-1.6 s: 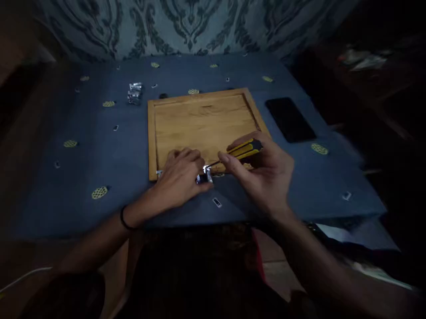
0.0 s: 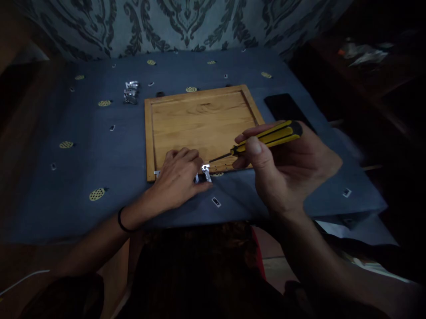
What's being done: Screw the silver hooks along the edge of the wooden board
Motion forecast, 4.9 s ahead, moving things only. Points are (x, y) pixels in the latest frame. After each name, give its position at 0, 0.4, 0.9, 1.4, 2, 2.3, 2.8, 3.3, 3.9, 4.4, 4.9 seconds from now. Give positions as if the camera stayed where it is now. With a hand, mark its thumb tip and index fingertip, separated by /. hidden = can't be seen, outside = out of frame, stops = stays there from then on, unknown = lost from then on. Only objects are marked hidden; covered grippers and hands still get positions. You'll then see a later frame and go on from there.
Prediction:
yellow and black screwdriver: (261, 141) (242, 149) (232, 148) (233, 147) (259, 138) (242, 146) (234, 148) (231, 149) (247, 147) (240, 150) (235, 148)
right hand: (243, 139)/(241, 138) (227, 146)/(226, 146) (212, 154)/(218, 146) (212, 152)/(222, 157) (233, 141)/(232, 142) (228, 146)/(225, 147) (216, 149)/(227, 157) (208, 150)/(232, 161) (228, 144)/(238, 156) (223, 146)/(236, 161) (215, 150)/(227, 161)

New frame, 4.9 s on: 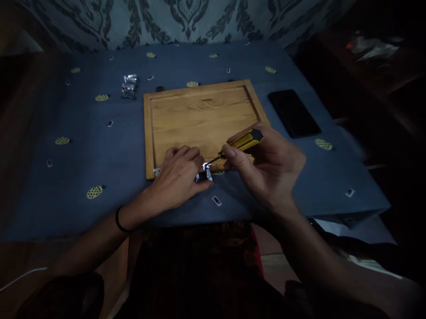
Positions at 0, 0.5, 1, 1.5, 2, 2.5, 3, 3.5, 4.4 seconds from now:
yellow and black screwdriver: (238, 146) (271, 146) (266, 156) (249, 152) (242, 152) (252, 150) (257, 155) (257, 155) (250, 158)
right hand: (217, 147)/(229, 159) (249, 141)/(249, 142) (250, 153)/(248, 155) (231, 153)/(234, 152) (214, 153)/(238, 161) (230, 146)/(242, 154) (236, 149)/(244, 156) (238, 155)/(245, 154) (225, 162)/(233, 156)

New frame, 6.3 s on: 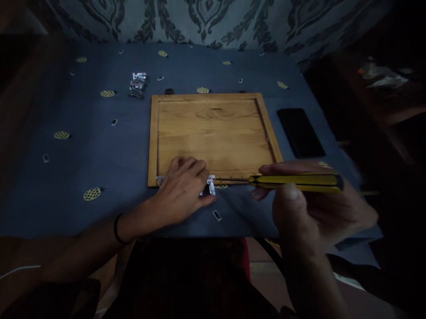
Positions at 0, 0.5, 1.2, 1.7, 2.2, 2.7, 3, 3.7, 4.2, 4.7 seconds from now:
yellow and black screwdriver: (283, 182) (258, 180) (257, 186) (253, 187) (283, 180) (259, 181) (257, 184) (260, 183) (256, 186) (253, 187)
right hand: (270, 183)/(271, 169) (250, 180)/(250, 170) (241, 191)/(244, 172) (229, 189)/(240, 181) (266, 180)/(266, 172) (243, 179)/(246, 176) (235, 183)/(245, 177) (241, 183)/(242, 176) (240, 190)/(237, 177) (228, 189)/(236, 181)

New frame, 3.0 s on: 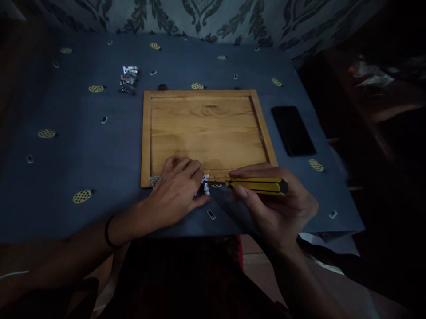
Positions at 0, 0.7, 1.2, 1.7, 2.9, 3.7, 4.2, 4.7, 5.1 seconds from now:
yellow and black screwdriver: (250, 184) (253, 184) (249, 186) (246, 188) (251, 185) (249, 187) (251, 188) (266, 181) (255, 180)
right hand: (229, 184)/(238, 177) (234, 183)/(235, 176) (233, 190)/(230, 178) (221, 189)/(229, 182) (230, 187)/(236, 178) (226, 181)/(233, 183) (241, 189)/(236, 177) (258, 180)/(255, 170) (247, 180)/(240, 172)

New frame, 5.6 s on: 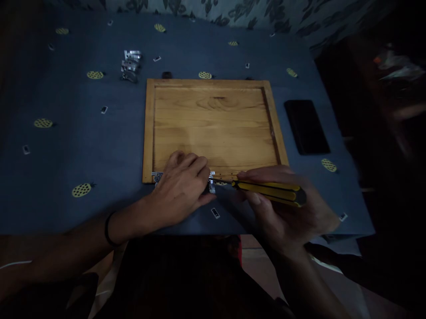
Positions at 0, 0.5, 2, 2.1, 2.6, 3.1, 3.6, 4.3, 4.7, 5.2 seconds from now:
yellow and black screwdriver: (263, 189) (261, 188) (257, 183) (257, 183) (256, 183) (290, 185) (269, 182) (260, 182) (256, 179) (252, 172)
right hand: (239, 189)/(244, 176) (236, 190)/(237, 178) (232, 186)/(225, 164) (232, 186)/(225, 164) (230, 186)/(221, 167) (261, 181)/(266, 164) (243, 180)/(242, 165) (235, 183)/(230, 175) (223, 177)/(238, 178) (221, 166)/(241, 180)

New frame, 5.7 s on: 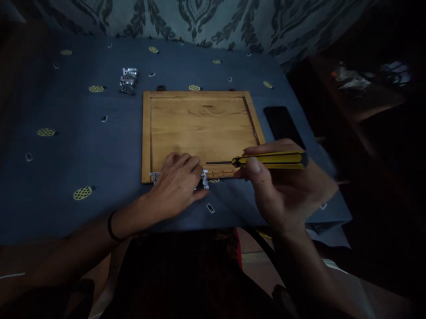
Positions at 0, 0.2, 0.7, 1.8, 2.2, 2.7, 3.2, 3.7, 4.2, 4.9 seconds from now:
yellow and black screwdriver: (264, 161) (249, 168) (244, 167) (238, 164) (235, 164) (235, 166) (258, 162) (244, 165) (235, 165) (261, 162)
right hand: (242, 160)/(243, 158) (231, 167)/(232, 165) (230, 165)/(229, 167) (224, 168)/(219, 165) (218, 166)/(218, 166) (212, 165)/(224, 171) (238, 160)/(239, 164) (226, 163)/(228, 165) (215, 163)/(227, 173) (237, 155)/(242, 165)

